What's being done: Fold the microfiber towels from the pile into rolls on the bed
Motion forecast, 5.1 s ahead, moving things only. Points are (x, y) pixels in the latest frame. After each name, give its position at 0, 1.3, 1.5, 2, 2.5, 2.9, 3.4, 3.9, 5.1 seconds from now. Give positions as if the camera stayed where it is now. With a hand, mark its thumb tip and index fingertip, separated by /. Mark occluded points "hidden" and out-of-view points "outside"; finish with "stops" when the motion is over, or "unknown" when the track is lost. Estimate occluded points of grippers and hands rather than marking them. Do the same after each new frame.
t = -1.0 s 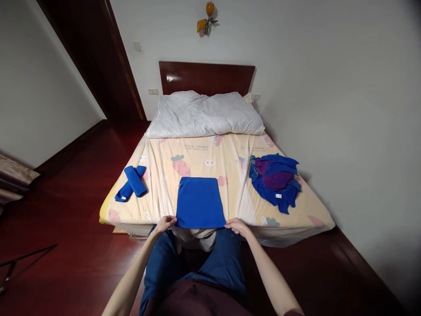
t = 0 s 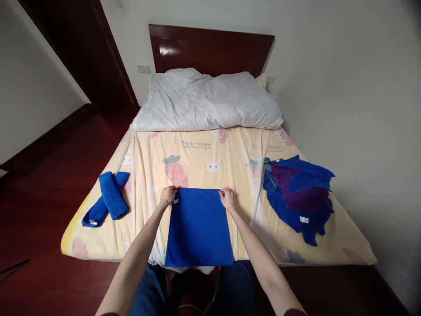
blue microfiber towel: (199, 226) (199, 214) (199, 214) (199, 214) (199, 214) (199, 214) (198, 214) (199, 217) (199, 217)
left hand: (176, 190)/(178, 190) (194, 194)/(196, 184) (194, 194)/(190, 184) (191, 220)/(192, 206) (162, 292)/(166, 271) (164, 278)/(171, 267) (168, 250)/(176, 240) (165, 255)/(173, 247) (167, 245)/(168, 242)
right hand: (220, 191)/(219, 194) (205, 189)/(205, 180) (207, 191)/(210, 182) (204, 208)/(204, 195) (235, 270)/(235, 252) (233, 262)/(226, 251) (227, 252)/(219, 240) (232, 256)/(223, 250) (231, 247)/(230, 242)

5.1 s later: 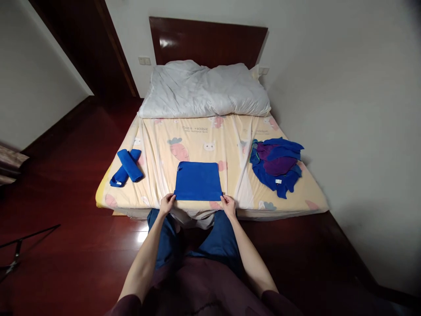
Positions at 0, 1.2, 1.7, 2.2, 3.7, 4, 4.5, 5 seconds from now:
blue microfiber towel: (198, 182) (198, 181) (199, 188) (199, 187) (198, 185) (198, 185) (198, 192) (198, 189)
left hand: (175, 195)/(176, 196) (178, 199)/(184, 191) (173, 205)/(178, 198) (175, 200)/(177, 198) (180, 199)/(183, 193) (179, 200)/(186, 190) (172, 208)/(181, 198) (174, 201)/(176, 196)
right hand: (221, 197)/(221, 196) (219, 198)/(213, 192) (226, 206)/(219, 198) (224, 205)/(221, 197) (219, 201)/(215, 195) (219, 201)/(213, 192) (223, 208)/(216, 200) (221, 200)/(219, 197)

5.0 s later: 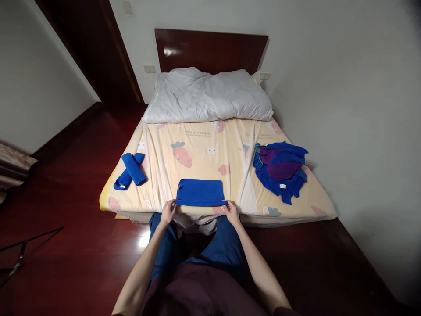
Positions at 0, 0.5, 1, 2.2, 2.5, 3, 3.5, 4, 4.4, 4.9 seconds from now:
left hand: (176, 205)/(178, 200) (177, 200)/(176, 199) (181, 207)/(185, 198) (178, 195)/(177, 195) (176, 197)/(176, 197) (176, 198)/(176, 198) (189, 205)/(189, 194) (180, 213)/(177, 200) (183, 209)/(185, 212) (182, 198)/(180, 203)
right hand: (224, 205)/(222, 201) (223, 201)/(224, 201) (221, 208)/(219, 200) (222, 197)/(223, 198) (221, 197)/(222, 198) (221, 197)/(222, 199) (213, 200)/(211, 190) (216, 206)/(214, 196) (218, 198)/(214, 190) (216, 202)/(214, 194)

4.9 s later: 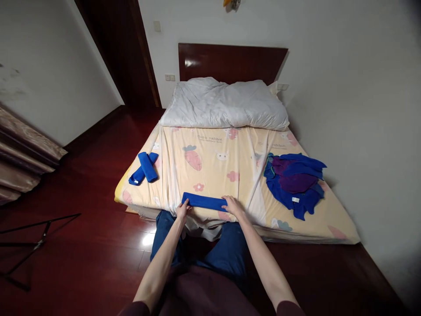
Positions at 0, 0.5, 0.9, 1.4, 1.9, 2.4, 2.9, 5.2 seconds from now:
blue microfiber towel: (205, 202) (204, 190) (192, 179) (165, 173) (153, 177) (151, 169) stops
left hand: (190, 198)/(187, 203) (193, 186)/(191, 184) (185, 175)/(186, 169) (154, 165)/(156, 159) (137, 169)/(139, 164) (140, 189)/(130, 180) (181, 237)/(189, 232) unknown
right hand: (223, 206)/(221, 198) (216, 204)/(216, 197) (192, 196)/(194, 193) (166, 191)/(168, 187) (153, 191)/(156, 189) (164, 195)/(169, 186) (204, 240)/(204, 243) (283, 167)/(285, 165)

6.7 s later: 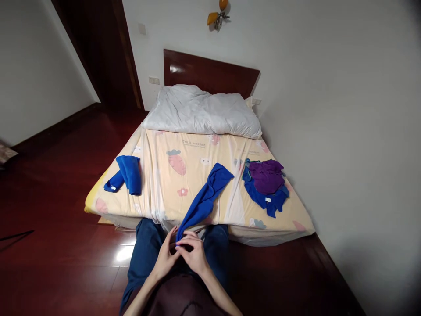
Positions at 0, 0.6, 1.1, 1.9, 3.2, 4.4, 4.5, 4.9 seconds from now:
blue microfiber towel: (205, 199) (199, 201) (197, 203) (200, 200) (198, 221) (186, 210) (187, 201) (193, 192)
left hand: (180, 247)/(177, 228) (170, 241)/(168, 235) (163, 240)/(160, 237) (170, 256)/(178, 241) (169, 277)/(180, 274) (119, 198)/(123, 194) (121, 189)/(124, 184) (120, 177)/(123, 174)
right hand: (177, 247)/(175, 245) (186, 240)/(187, 233) (190, 237)/(189, 234) (176, 242)/(178, 238) (204, 210)/(206, 211) (252, 191)/(252, 196) (256, 187)/(256, 192) (273, 190)/(270, 195)

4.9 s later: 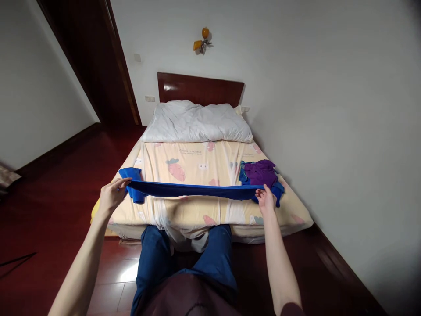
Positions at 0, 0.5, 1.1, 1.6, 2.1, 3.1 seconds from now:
blue microfiber towel: (193, 190) (197, 204) (196, 199) (195, 193) stops
left hand: (128, 182)/(131, 180) (135, 176)/(133, 176) (155, 175)/(156, 175) (168, 180)/(166, 174) (167, 179)/(162, 174) (162, 208)/(162, 196)

